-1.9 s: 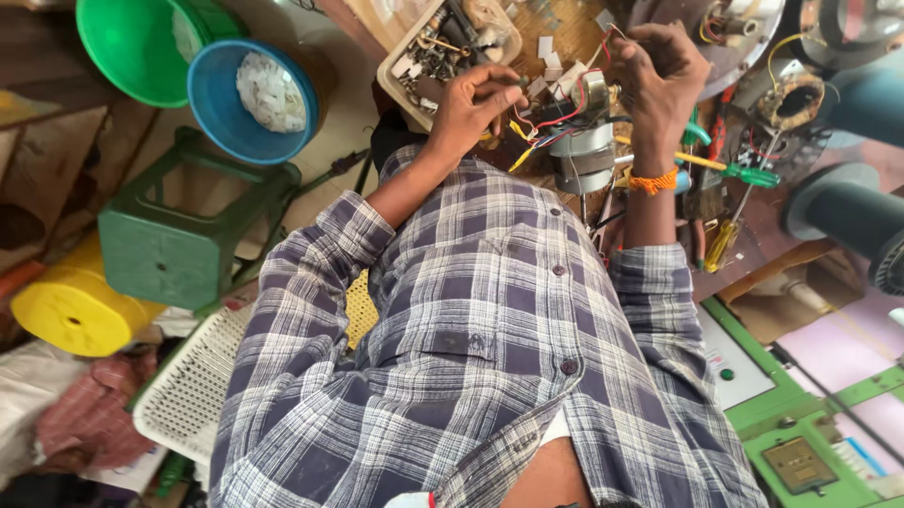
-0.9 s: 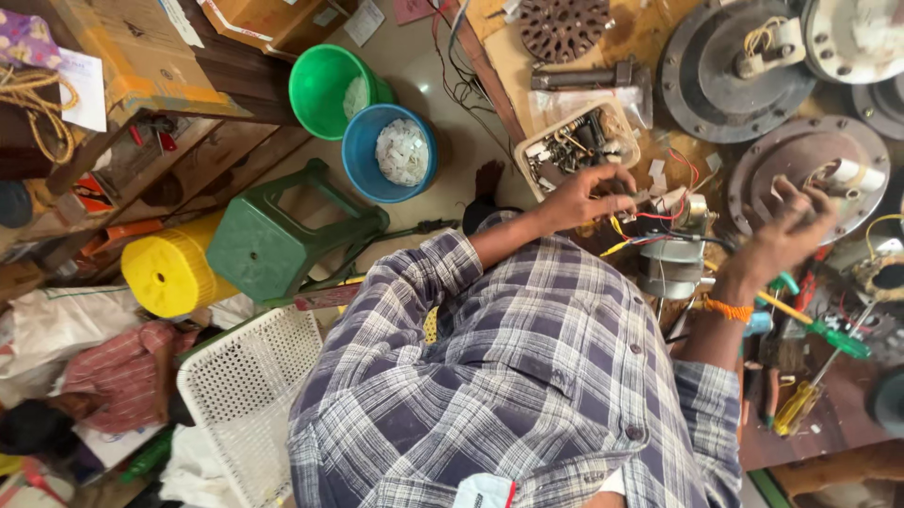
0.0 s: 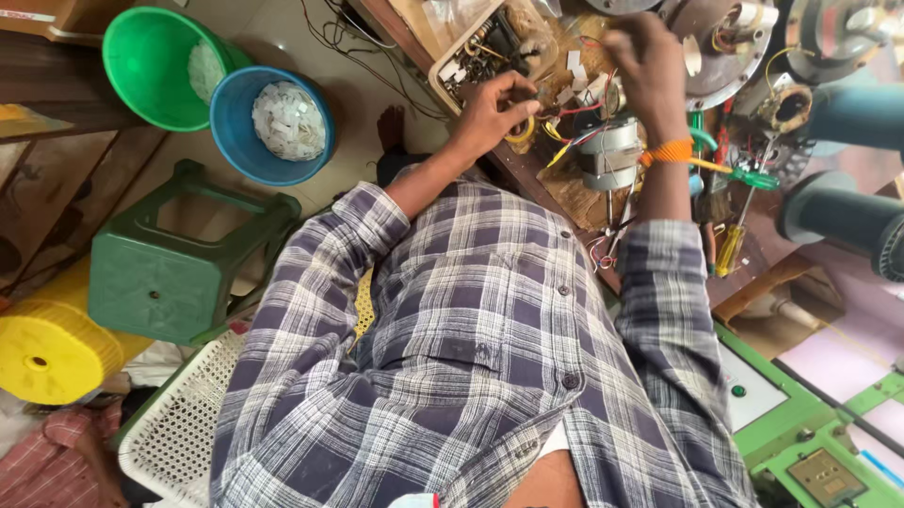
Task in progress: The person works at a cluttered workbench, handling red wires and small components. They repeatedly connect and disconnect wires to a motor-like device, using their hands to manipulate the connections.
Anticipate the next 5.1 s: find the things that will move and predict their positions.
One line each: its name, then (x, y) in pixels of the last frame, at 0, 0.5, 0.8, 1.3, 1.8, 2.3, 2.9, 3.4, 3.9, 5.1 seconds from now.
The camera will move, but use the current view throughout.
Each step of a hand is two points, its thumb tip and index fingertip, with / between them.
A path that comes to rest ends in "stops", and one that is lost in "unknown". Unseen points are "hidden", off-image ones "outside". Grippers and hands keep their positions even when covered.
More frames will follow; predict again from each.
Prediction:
bundle of thin coloured motor wires: (572, 113) (583, 108) (575, 114) (553, 124) (546, 118) (576, 108) (580, 109) (565, 120) stops
left hand: (539, 106)/(537, 94) (558, 52)/(561, 40) (570, 62)/(563, 91) (549, 61)/(546, 73) (540, 77)/(536, 77) (571, 63)/(573, 22) (556, 73)/(566, 66) (544, 81)/(543, 103) (538, 89)/(546, 98) (545, 108)/(551, 101)
right hand: (613, 33)/(618, 15) (614, 59)/(612, 57) (592, 71)/(592, 71) (566, 78)/(573, 62) (557, 82)/(562, 73) (592, 68)/(592, 55) (594, 98)/(602, 89) (570, 105)/(576, 103) stops

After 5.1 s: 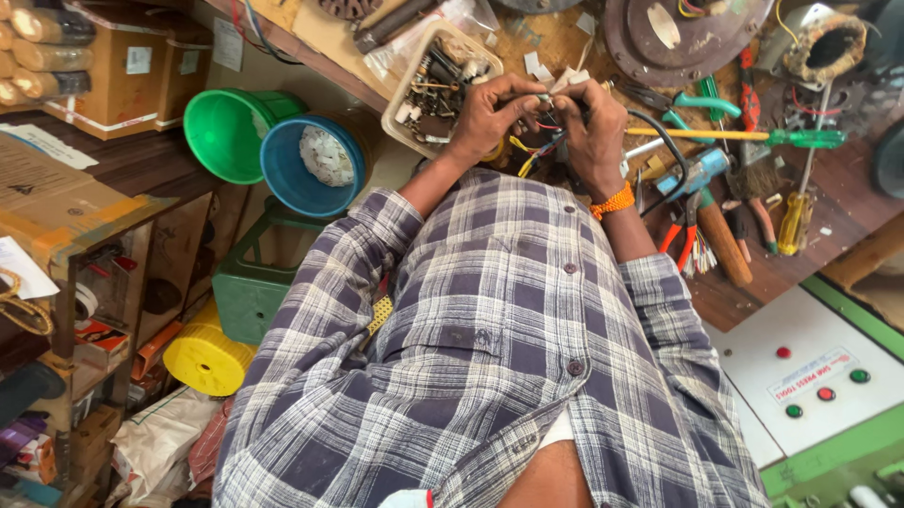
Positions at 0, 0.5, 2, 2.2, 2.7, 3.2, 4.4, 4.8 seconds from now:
long red twin test lead: (236, 20) (236, 20) (236, 20) hidden hidden hidden (453, 251) (453, 289)
left hand: (535, 102)/(543, 92) (535, 101)/(543, 93) (454, 124)/(462, 127) (400, 132)/(414, 134) (309, 103)/(323, 104) unknown
right hand: (560, 97)/(564, 96) (556, 97)/(562, 98) (811, 266)/(810, 233) (785, 286)/(768, 256) (601, 234)/(587, 235) (532, 265)/(528, 264) (598, 280)/(601, 275) (605, 369)/(612, 355)

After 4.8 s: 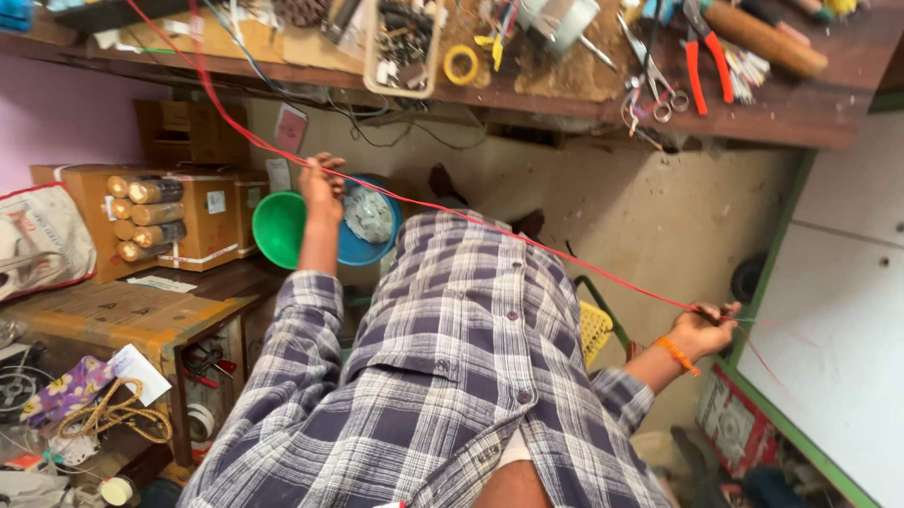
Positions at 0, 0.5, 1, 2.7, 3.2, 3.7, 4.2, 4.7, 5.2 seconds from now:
long red twin test lead: (494, 229) (515, 220) (592, 244) (601, 209) (618, 263) (605, 283) (598, 193) (566, 205) (546, 203)
left hand: (304, 147)/(326, 146) (411, 181)/(411, 172) (578, 190)/(596, 192) (442, 27)/(416, 4) unknown
right hand: (746, 319)/(745, 297) (708, 275)/(692, 262) (608, 263)/(587, 262) (766, 214)/(762, 209) (804, 292)/(778, 287) (763, 323)/(760, 322) (617, 212)/(617, 213) (686, 226)/(681, 222) (688, 243)/(685, 242)

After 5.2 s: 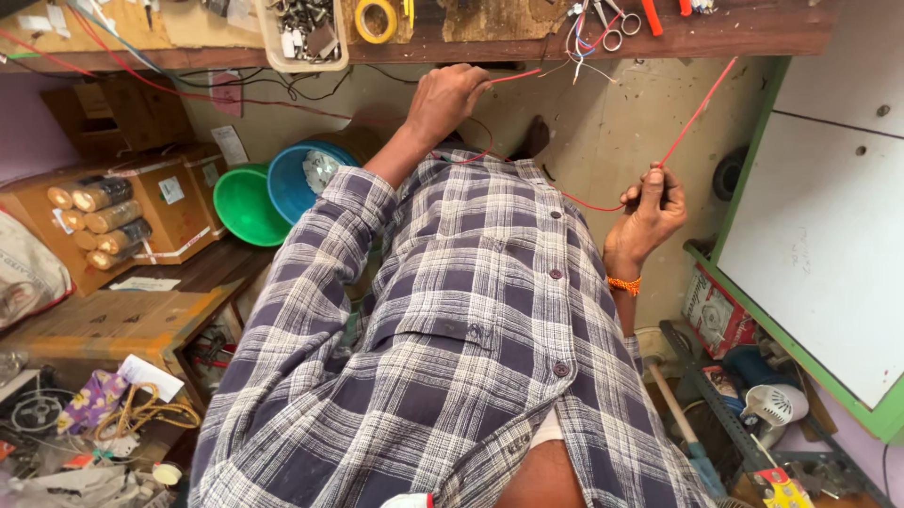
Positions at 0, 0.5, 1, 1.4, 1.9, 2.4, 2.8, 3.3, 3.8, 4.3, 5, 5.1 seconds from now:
long red twin test lead: (501, 158) (497, 145) (493, 143) (484, 141) (481, 140) (482, 135) stops
left hand: (488, 85)/(483, 80) (480, 87)/(471, 83) (477, 79)/(471, 76) (464, 74)/(459, 71) (469, 74)/(463, 70) (480, 77)/(473, 76) (484, 78)/(477, 77) (484, 78)/(476, 78) (487, 78)/(480, 77) (488, 79)/(482, 78) stops
right hand: (655, 172)/(653, 170) (647, 168)/(646, 167) (631, 167)/(637, 161) (595, 161)/(599, 157) (590, 157)/(594, 155) (605, 152)/(609, 149) (612, 148)/(615, 145) (615, 147)/(619, 144) (619, 145)/(623, 143) (619, 144)/(622, 142) (625, 144)/(627, 142) (626, 144)/(628, 142)

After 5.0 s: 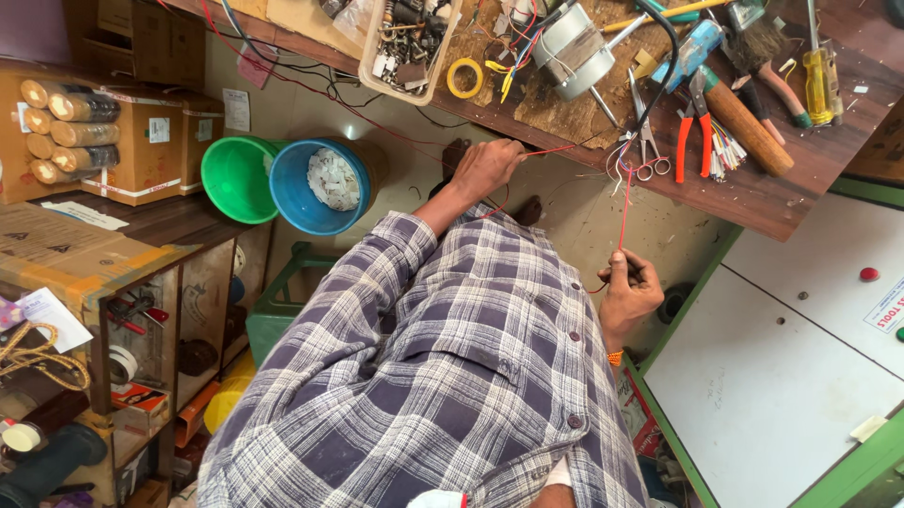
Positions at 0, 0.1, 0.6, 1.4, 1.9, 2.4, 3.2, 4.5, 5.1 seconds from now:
left hand: (523, 158)/(519, 155) (524, 159)/(520, 155) (528, 160)/(523, 157) (528, 161)/(523, 158) (529, 163)/(523, 161) (528, 168)/(522, 166) (519, 175)/(514, 173) (515, 175)/(504, 175) (517, 175)/(506, 175)
right hand: (619, 254)/(620, 252) (619, 254)/(621, 252) (624, 254)/(624, 252) (624, 254)/(624, 253) (624, 255)/(624, 254) (622, 262)/(623, 261) (615, 272)/(617, 271) (605, 273)/(608, 273) (613, 266)/(615, 265)

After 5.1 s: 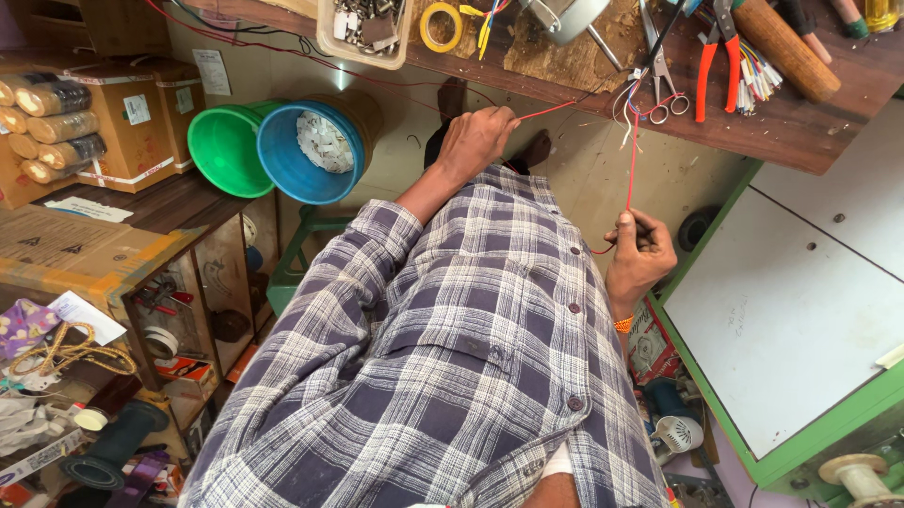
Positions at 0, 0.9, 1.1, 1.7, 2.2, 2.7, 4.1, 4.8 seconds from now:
right hand: (627, 214)/(629, 212) (641, 206)/(642, 206) (643, 206)/(645, 205) (644, 207)/(646, 206) (641, 206)/(643, 205) (640, 206)/(641, 206) (642, 207)/(643, 207) (668, 211)/(668, 209)

